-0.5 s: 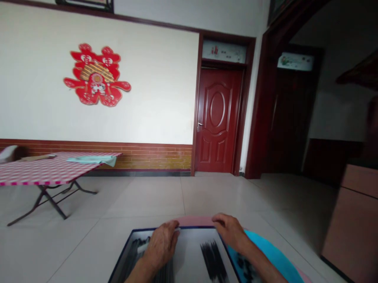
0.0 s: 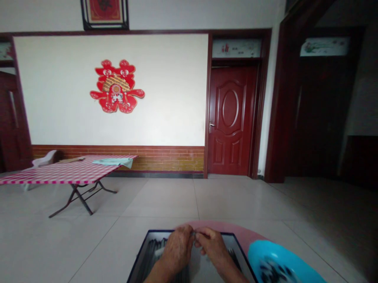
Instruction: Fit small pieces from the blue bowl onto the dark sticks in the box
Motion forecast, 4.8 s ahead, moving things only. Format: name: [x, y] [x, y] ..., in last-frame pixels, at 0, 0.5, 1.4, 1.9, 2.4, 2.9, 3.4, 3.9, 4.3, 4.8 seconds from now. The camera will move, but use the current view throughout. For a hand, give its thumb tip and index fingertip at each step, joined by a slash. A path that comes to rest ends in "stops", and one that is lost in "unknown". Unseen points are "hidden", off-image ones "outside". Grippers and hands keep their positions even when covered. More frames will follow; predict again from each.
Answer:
translucent pen barrel: [172, 244] [171, 241] [168, 237] [170, 235] [180, 231] [191, 227] [185, 233] [188, 235] [192, 234] [192, 235]
thin dark pen refill: [194, 233] [199, 229] [221, 245] hidden hidden hidden hidden hidden hidden hidden
small clear pen tip cap: [158, 252] [154, 249] [152, 244] [154, 239] [179, 228] [204, 218] [194, 228] [195, 226] [198, 226] [198, 224]
left hand: [191, 235]/[193, 235] [192, 233]/[194, 239] [186, 235]/[192, 228] [187, 240]/[194, 234] [201, 240]/[211, 244] [194, 228]/[201, 225] [188, 228]/[192, 228] [191, 229]/[194, 230] [197, 229]/[196, 235] [198, 226]/[200, 236]
right hand: [198, 234]/[194, 232] [213, 221]/[208, 227] [229, 247]/[225, 248] unknown

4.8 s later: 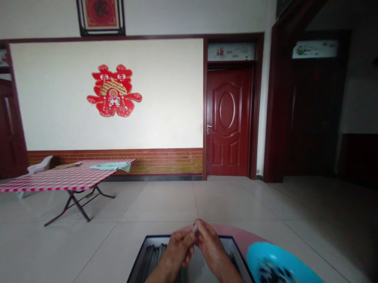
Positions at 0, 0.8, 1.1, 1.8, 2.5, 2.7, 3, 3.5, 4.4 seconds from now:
translucent pen barrel: [190, 240] [190, 245] [192, 240] [195, 242] [198, 242] [197, 239] [195, 239] [197, 245] [192, 249]
small clear pen tip cap: [196, 227] [196, 225] [196, 229] [199, 225] [202, 224] [200, 224] [197, 232] [211, 214] hidden
left hand: [196, 229]/[198, 240] [197, 231]/[200, 238] [198, 236]/[199, 242] [199, 230]/[202, 242] [203, 229]/[204, 238] [200, 231]/[202, 243] [199, 234]/[200, 233] [200, 232]/[204, 244] [197, 244]/[203, 241]
right hand: [199, 221]/[195, 226] [199, 222]/[194, 225] [198, 223]/[195, 224] [202, 218]/[197, 220] [204, 217]/[199, 223] [202, 218]/[197, 223] [198, 224]/[197, 227] [213, 210]/[212, 211] [268, 263]/[263, 256]

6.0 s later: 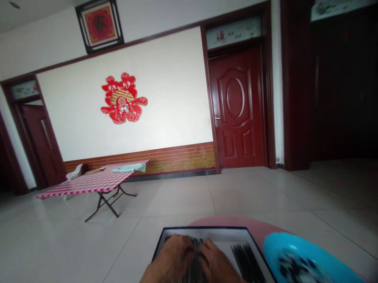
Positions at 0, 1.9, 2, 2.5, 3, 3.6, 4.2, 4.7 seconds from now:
translucent pen barrel: hidden [214, 229] [215, 228] [209, 226] [199, 230] [192, 235] [193, 236] [192, 238]
left hand: [192, 248]/[195, 253] [213, 252]/[212, 237] [217, 249]/[213, 228] [202, 233]/[209, 223] [206, 231]/[209, 233] stops
right hand: [203, 258]/[197, 258] [214, 228]/[210, 225] [215, 224]/[211, 225] [218, 219]/[215, 222] [215, 224]/[213, 230] [215, 224]/[211, 228] [213, 225]/[211, 233] [214, 225]/[212, 234]

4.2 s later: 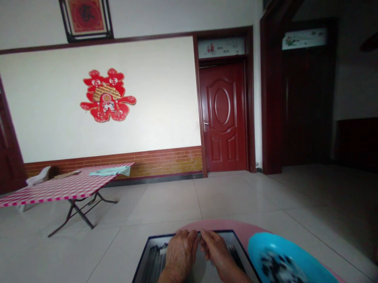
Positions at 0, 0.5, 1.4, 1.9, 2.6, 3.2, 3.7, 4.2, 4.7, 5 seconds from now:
translucent pen barrel: [180, 243] [179, 246] [181, 243] [184, 243] [174, 243] [169, 243] [169, 243] [179, 239] [176, 231] [177, 233]
thin dark pen refill: hidden hidden hidden hidden [207, 229] [220, 245] hidden hidden hidden hidden
small clear pen tip cap: [163, 251] [164, 251] [165, 251] [162, 251] [158, 251] [154, 253] [154, 254] [169, 249] [184, 245] [186, 247]
right hand: [201, 230]/[199, 239] [202, 230]/[200, 239] [232, 227]/[225, 224] [234, 236]/[227, 237] [218, 222]/[216, 220] [232, 249]/[224, 247] unknown

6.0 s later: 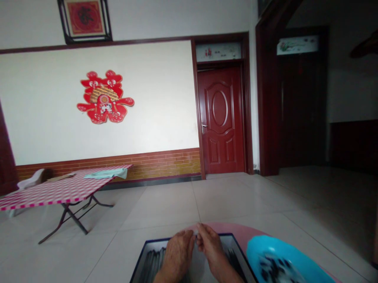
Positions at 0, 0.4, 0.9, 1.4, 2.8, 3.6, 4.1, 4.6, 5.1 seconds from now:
translucent pen barrel: [188, 242] [191, 238] [195, 244] [194, 237] [187, 239] outside hidden hidden hidden
small clear pen tip cap: [197, 236] [196, 233] [210, 219] [206, 224] hidden hidden hidden hidden hidden
left hand: [192, 236]/[195, 239] [189, 238]/[195, 230] [200, 240]/[202, 254] [197, 237]/[202, 224] [192, 237]/[196, 235] outside unknown
right hand: [198, 224]/[198, 232] [199, 226]/[196, 230] [212, 215]/[207, 215] [206, 219]/[203, 219] [206, 221]/[200, 225] [193, 254]/[189, 259] [193, 255]/[189, 259] [193, 261]/[189, 257] [196, 264]/[191, 255]

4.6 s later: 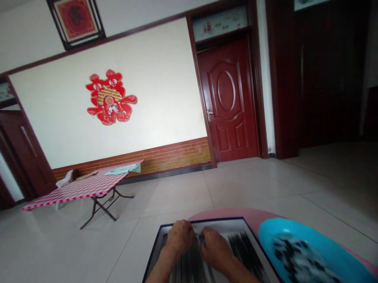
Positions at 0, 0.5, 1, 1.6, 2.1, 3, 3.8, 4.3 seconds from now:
translucent pen barrel: hidden [203, 243] [208, 215] [201, 216] [195, 222] stops
left hand: [189, 229]/[191, 233] [192, 222]/[191, 225] [199, 221]/[202, 217] [195, 219]/[200, 212] [200, 221]/[201, 223] stops
right hand: [205, 242]/[202, 239] [208, 245]/[204, 237] [208, 215]/[205, 206] [205, 210]/[203, 214] [206, 213]/[204, 221] [203, 214]/[202, 222] stops

